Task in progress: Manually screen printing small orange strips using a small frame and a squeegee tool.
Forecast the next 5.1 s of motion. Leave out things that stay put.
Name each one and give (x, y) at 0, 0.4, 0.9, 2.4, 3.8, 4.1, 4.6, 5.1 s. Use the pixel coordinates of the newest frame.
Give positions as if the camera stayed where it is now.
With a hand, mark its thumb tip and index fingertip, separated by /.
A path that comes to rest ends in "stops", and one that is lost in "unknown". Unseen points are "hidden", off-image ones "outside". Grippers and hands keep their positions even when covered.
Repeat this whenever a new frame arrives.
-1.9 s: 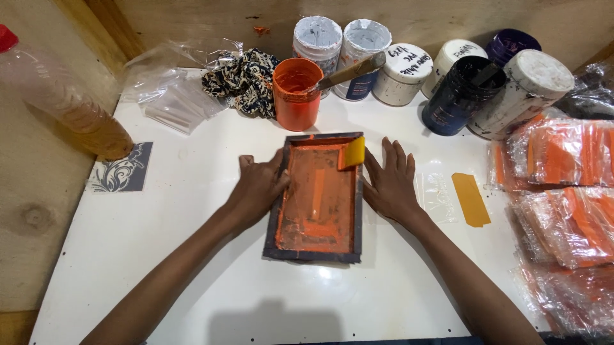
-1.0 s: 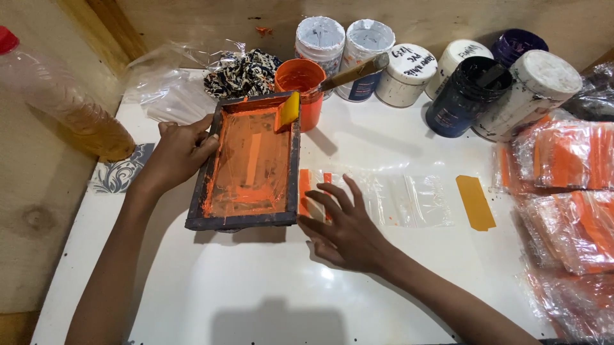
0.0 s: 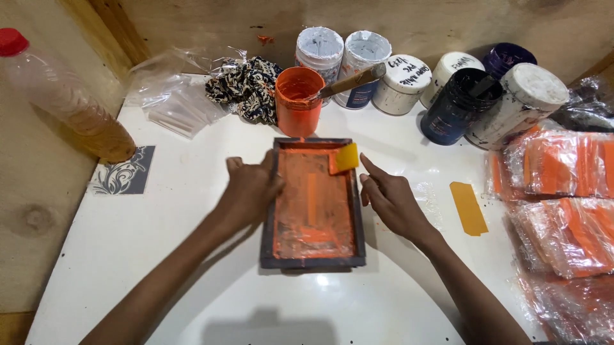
small dark screen printing frame with orange ink: (314, 203) (336, 210) stops
small yellow squeegee: (344, 158) (357, 167) (359, 171) (353, 168) (329, 197) (334, 217) (344, 212) (335, 167)
left hand: (283, 180)/(276, 157) (303, 189)/(294, 168) (309, 190)/(298, 169) (308, 171)/(314, 153) (309, 177)/(310, 154) stops
right hand: (367, 177)/(362, 155) (375, 167)/(369, 163) (373, 170)/(371, 169) (359, 168)/(361, 161) (347, 197)/(331, 196) (350, 214)/(336, 214) (362, 214)/(348, 212) (345, 168)/(338, 168)

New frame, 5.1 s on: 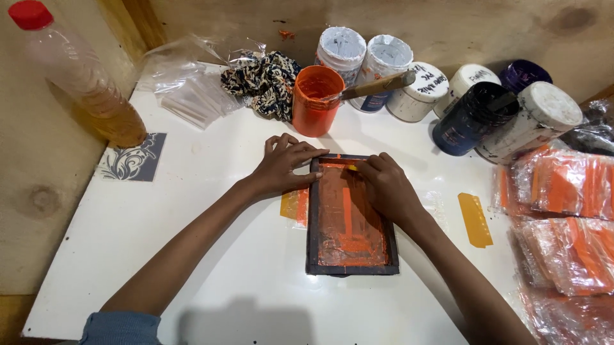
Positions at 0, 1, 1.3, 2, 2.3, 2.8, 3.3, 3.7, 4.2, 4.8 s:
small yellow squeegee: (352, 169) (354, 248) (350, 193) (331, 197) (339, 226) (358, 220) (356, 241) (353, 239) (346, 217) (348, 174)
right hand: (363, 170)/(355, 170) (371, 259)/(355, 251) (361, 196)/(353, 190) (345, 194)/(333, 195) (359, 222)/(340, 221) (372, 224)/(360, 210) (363, 238)/(350, 226) (352, 240)/(350, 225) (347, 218)/(349, 203) (345, 171)/(350, 159)

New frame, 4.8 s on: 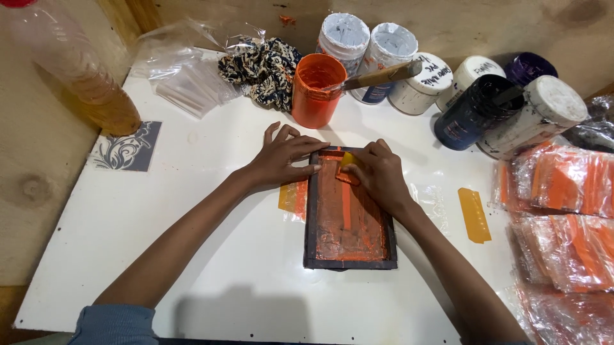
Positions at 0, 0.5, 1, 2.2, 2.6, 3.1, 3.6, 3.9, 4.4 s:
small yellow squeegee: (348, 167) (377, 156) (379, 161) stops
left hand: (321, 169)/(325, 146) (314, 157)/(313, 136) (299, 163)/(296, 164) (294, 174)/(291, 172) (295, 177)/(289, 176) (300, 178)/(292, 177) (299, 181)/(292, 181) stops
right hand: (345, 164)/(350, 152) (377, 150)/(389, 140) (376, 153)/(385, 147) (389, 187)/(392, 152) (387, 185)/(391, 153) (386, 188)/(389, 155) (386, 188)/(385, 166) stops

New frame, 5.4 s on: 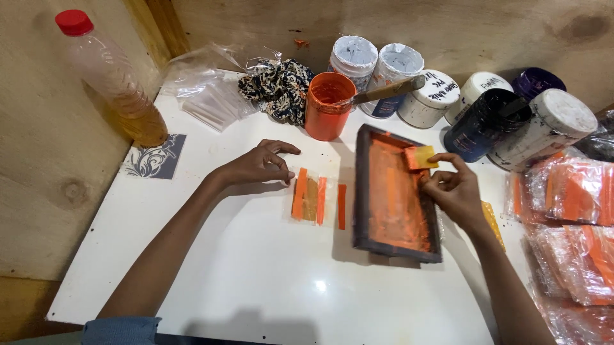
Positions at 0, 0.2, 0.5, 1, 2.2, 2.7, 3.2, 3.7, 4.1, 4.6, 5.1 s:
small dark screen printing frame with orange ink: (396, 195) (376, 204) (372, 209) (370, 208) stops
small yellow squeegee: (420, 157) (405, 165) (398, 168) (392, 170) (374, 163) (377, 161) (367, 170) (357, 199) (359, 216) (365, 221) (370, 159)
left hand: (293, 178)/(285, 185) (294, 174)/(285, 181) (294, 171)/(284, 174) (295, 170)/(287, 168) (338, 184)/(347, 148) stops
right hand: (425, 185)/(431, 161) (410, 192)/(414, 168) (405, 195)/(406, 170) (403, 194)/(401, 169) (384, 164)/(382, 152) (384, 164)/(383, 156) (373, 171)/(372, 169) (370, 199)/(362, 198) (371, 217)/(361, 216) (375, 222)/(370, 222) (370, 162)/(371, 158)

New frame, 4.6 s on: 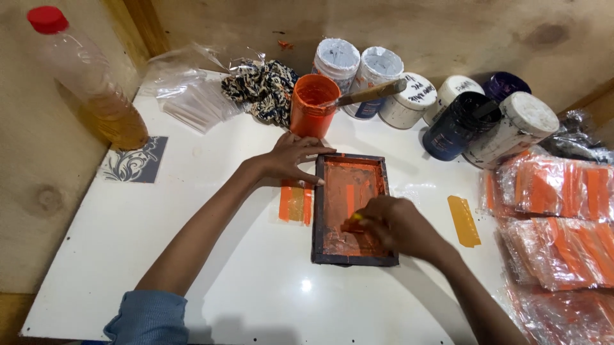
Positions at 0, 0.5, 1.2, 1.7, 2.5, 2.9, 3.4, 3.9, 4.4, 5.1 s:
small yellow squeegee: (354, 221) (357, 160) (332, 170) (340, 206) (347, 163) (346, 188) (349, 224) (360, 199) (361, 199) (356, 225)
right hand: (364, 222)/(359, 222) (357, 163)/(358, 159) (337, 171)/(332, 167) (352, 205)/(341, 203) (353, 165)/(351, 160) (358, 188)/(351, 187) (363, 225)/(353, 222) (374, 197)/(356, 191) (367, 197)/(358, 188) (361, 228)/(353, 208)

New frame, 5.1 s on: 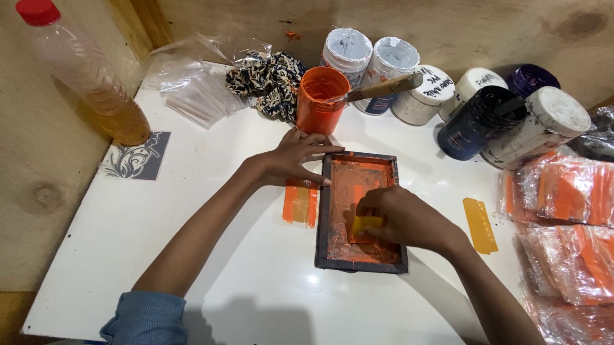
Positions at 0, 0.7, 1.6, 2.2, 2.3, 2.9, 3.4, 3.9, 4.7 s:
small yellow squeegee: (365, 228) (358, 215) (366, 169) (383, 176) (385, 176) (388, 178) stops
left hand: (329, 184)/(338, 150) (327, 186)/(337, 151) (327, 185)/(337, 149) (333, 183)/(337, 133) (324, 162)/(323, 131) (287, 174)/(284, 181) (285, 184)/(281, 185) (284, 185)/(280, 190) (284, 186)/(278, 191)
right hand: (370, 231)/(362, 210) (363, 213)/(362, 205) (367, 167)/(371, 158) (380, 169)/(399, 173) (383, 174)/(406, 182) (399, 198)/(397, 170) (411, 181)/(409, 172) (399, 202)/(398, 173) (401, 204)/(398, 175)

